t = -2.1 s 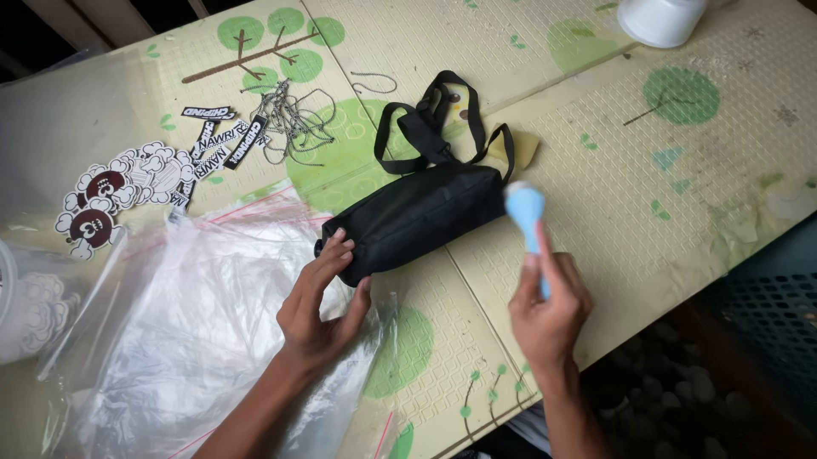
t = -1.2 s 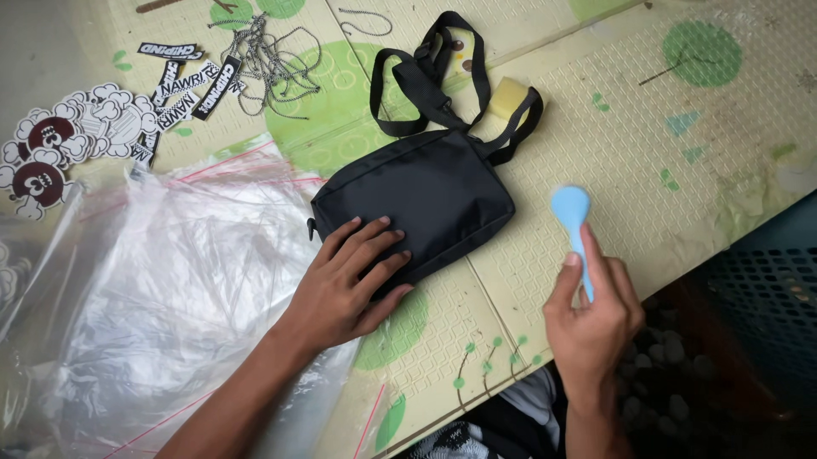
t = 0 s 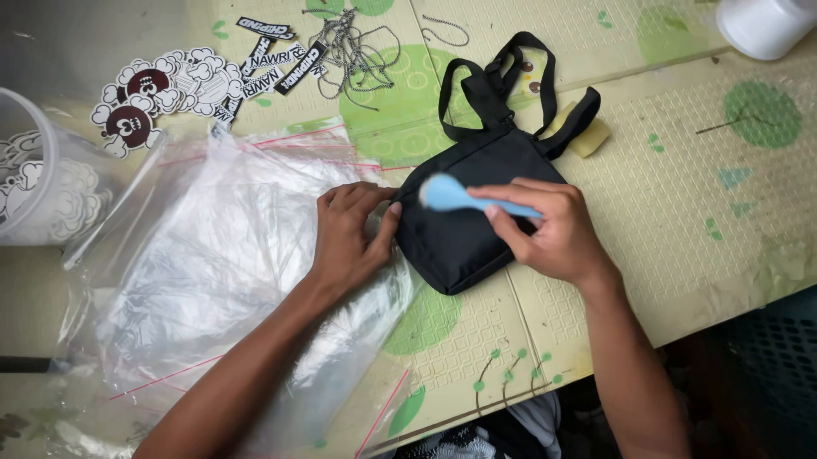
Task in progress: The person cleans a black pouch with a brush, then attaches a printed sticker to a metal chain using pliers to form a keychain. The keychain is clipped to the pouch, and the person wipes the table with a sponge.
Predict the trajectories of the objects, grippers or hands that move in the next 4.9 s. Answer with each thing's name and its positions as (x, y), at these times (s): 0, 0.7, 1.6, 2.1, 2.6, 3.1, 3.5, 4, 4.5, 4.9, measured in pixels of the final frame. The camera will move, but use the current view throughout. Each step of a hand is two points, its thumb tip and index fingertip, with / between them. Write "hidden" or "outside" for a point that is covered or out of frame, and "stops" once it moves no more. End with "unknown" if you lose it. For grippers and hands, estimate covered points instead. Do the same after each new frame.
black pouch: (477, 210) (492, 216) (499, 230) (493, 252) (495, 262) (476, 248) (477, 248) stops
light blue brush: (475, 200) (471, 223) (563, 155) (536, 210) (523, 246) (577, 200) (581, 196) (542, 193) (572, 269) (545, 218)
left hand: (398, 207)/(401, 194) (408, 218)/(405, 222) (429, 250)/(426, 239) (467, 329)/(429, 301) (467, 329)/(444, 295) (421, 273)/(437, 254) (448, 289)/(430, 260) stops
right hand: (486, 208)/(467, 198) (482, 231)/(463, 216) (566, 172)/(557, 147) (548, 231)/(540, 201) (552, 256)/(528, 238) (597, 217)/(581, 200) (595, 214)/(582, 198) (560, 205)/(545, 189) (600, 277)/(579, 260) (571, 230)/(550, 215)

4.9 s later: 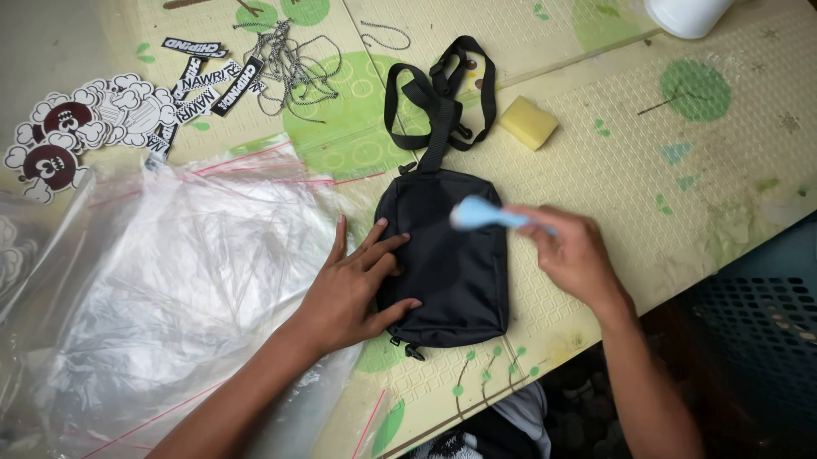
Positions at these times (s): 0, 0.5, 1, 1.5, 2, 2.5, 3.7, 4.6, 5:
light blue brush: (500, 218) (455, 225) (532, 190) (530, 247) (467, 220) (516, 183) (517, 268) (449, 253) (472, 151)
left hand: (416, 304)/(397, 278) (417, 305)/(397, 277) (414, 307)/(398, 278) (417, 307)/(401, 278) (417, 307)/(401, 280) (419, 306)/(399, 278) (419, 307)/(402, 278) (412, 290)/(380, 238) (407, 289)/(380, 241)
right hand: (526, 227)/(505, 214) (472, 230)/(455, 219) (544, 207)/(529, 185) (551, 265)/(535, 247) (484, 230)/(469, 216) (535, 196)/(517, 177) (537, 268)/(513, 261) (468, 250)/(448, 244) (490, 163)/(475, 147)

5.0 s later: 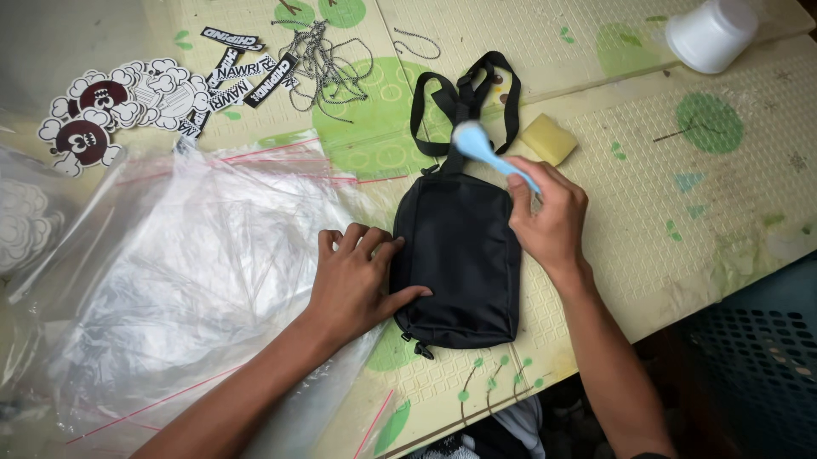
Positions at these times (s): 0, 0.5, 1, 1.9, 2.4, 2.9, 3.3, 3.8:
light blue brush: (498, 162) (509, 195) (541, 303) (467, 239) (510, 162) (517, 269) (575, 230) (521, 219)
left hand: (423, 292)/(399, 243) (425, 290)/(401, 242) (430, 288)/(401, 240) (408, 267)/(400, 246) (407, 267)/(396, 258) (410, 264)/(395, 263) (407, 259)/(394, 261) (388, 224)/(389, 227)
right hand: (515, 175)/(501, 159) (535, 209)/(525, 197) (557, 307)/(541, 295) (486, 242)/(478, 233) (522, 179)/(521, 172) (534, 280)/(522, 264) (582, 239)/(587, 232) (547, 237)/(550, 239)

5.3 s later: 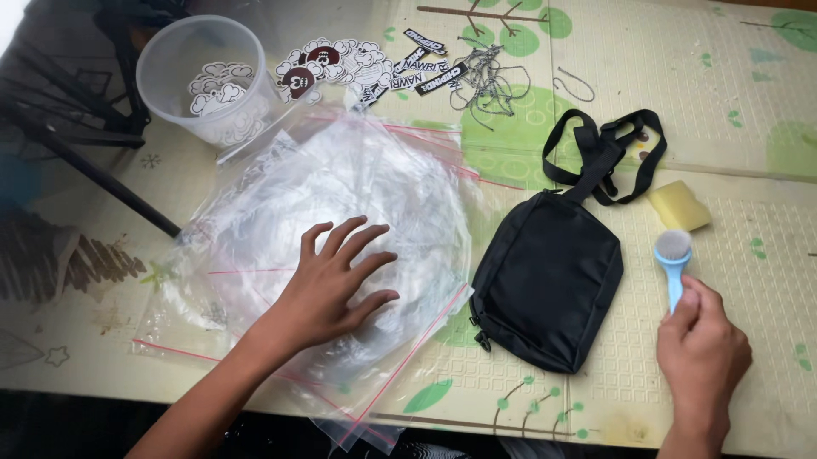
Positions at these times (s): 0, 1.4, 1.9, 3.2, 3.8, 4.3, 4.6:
black pouch: (548, 280) (494, 242) (453, 267) (447, 241) stops
light blue brush: (674, 270) (694, 291) stops
skull-and-crossbones printed tag: hidden hidden hidden (361, 60) (377, 26) (396, 69) (392, 55)
left hand: (397, 295)/(392, 260) (405, 231)/(379, 172) (453, 202)/(429, 153) (337, 56)/(342, 17) (392, 37)/outside (395, 54)/(397, 42) (392, 41)/(398, 28)
right hand: (691, 298)/(683, 282) (609, 234)/(586, 221) (483, 214)/(514, 166) (365, 71)/(377, 50) outside/(382, 3) (409, 14)/(401, 23) (474, 59)/(471, 51)

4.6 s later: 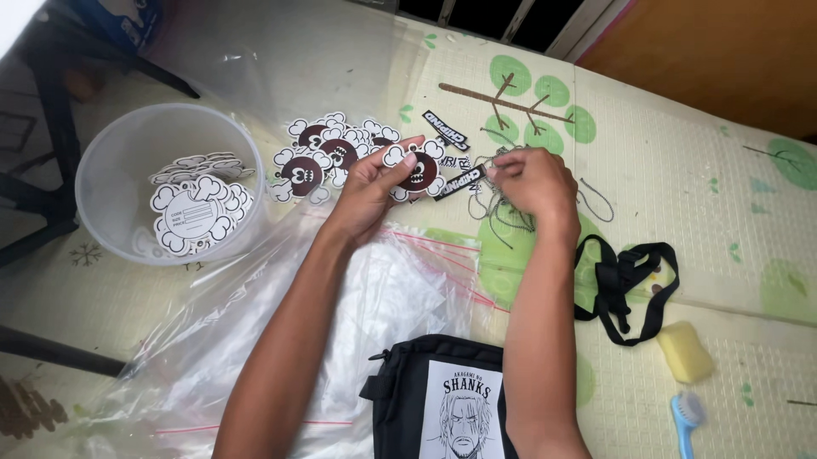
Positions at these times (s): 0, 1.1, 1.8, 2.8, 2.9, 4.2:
skull-and-crossbones printed tag: (415, 170) (413, 171) (415, 169) (413, 150) (408, 137) (555, 277)
metal ball chain: (495, 181) (532, 141) (574, 107) (447, 151) (445, 142) (605, 242)
left hand: (419, 159)/(424, 138) (408, 156)/(416, 140) (411, 155)/(420, 139) (401, 133)/(418, 121) (395, 119)/(411, 103) (557, 291)/(601, 252)
right hand: (501, 177)/(497, 164) (534, 118)/(530, 124) (584, 96)/(563, 99) (440, 150)/(431, 150) (436, 142)/(426, 138) (610, 242)/(612, 242)

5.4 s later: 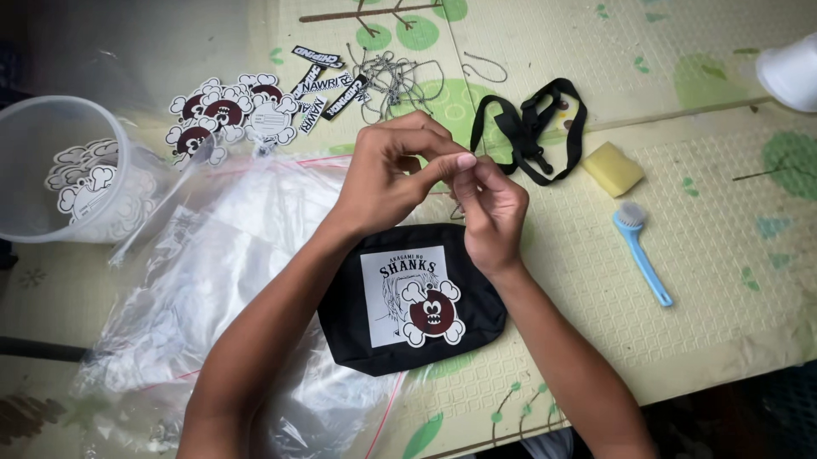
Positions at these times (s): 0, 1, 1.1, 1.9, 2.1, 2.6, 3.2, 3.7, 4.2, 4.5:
metal ball chain: (462, 181) (452, 165) (453, 168) (449, 182) (420, 216) (397, 214) (405, 221) (410, 214) (415, 219) (416, 222)
left hand: (470, 159)/(471, 155) (449, 155)/(455, 152) (449, 155)/(452, 152) (455, 172)/(452, 179) (400, 198)/(400, 206) (392, 216)/(395, 221) (394, 216)/(396, 216) (412, 223)/(405, 207) (411, 222)/(411, 215) (418, 227)/(418, 222)
right hand: (461, 165)/(449, 176) (449, 171)/(450, 171) (450, 173)/(452, 171) (444, 178)/(455, 190) (402, 226)/(419, 188) (402, 218)/(392, 218) (406, 228)/(409, 224) (413, 219)/(415, 215) (412, 224)/(419, 222) (409, 232)/(421, 232)

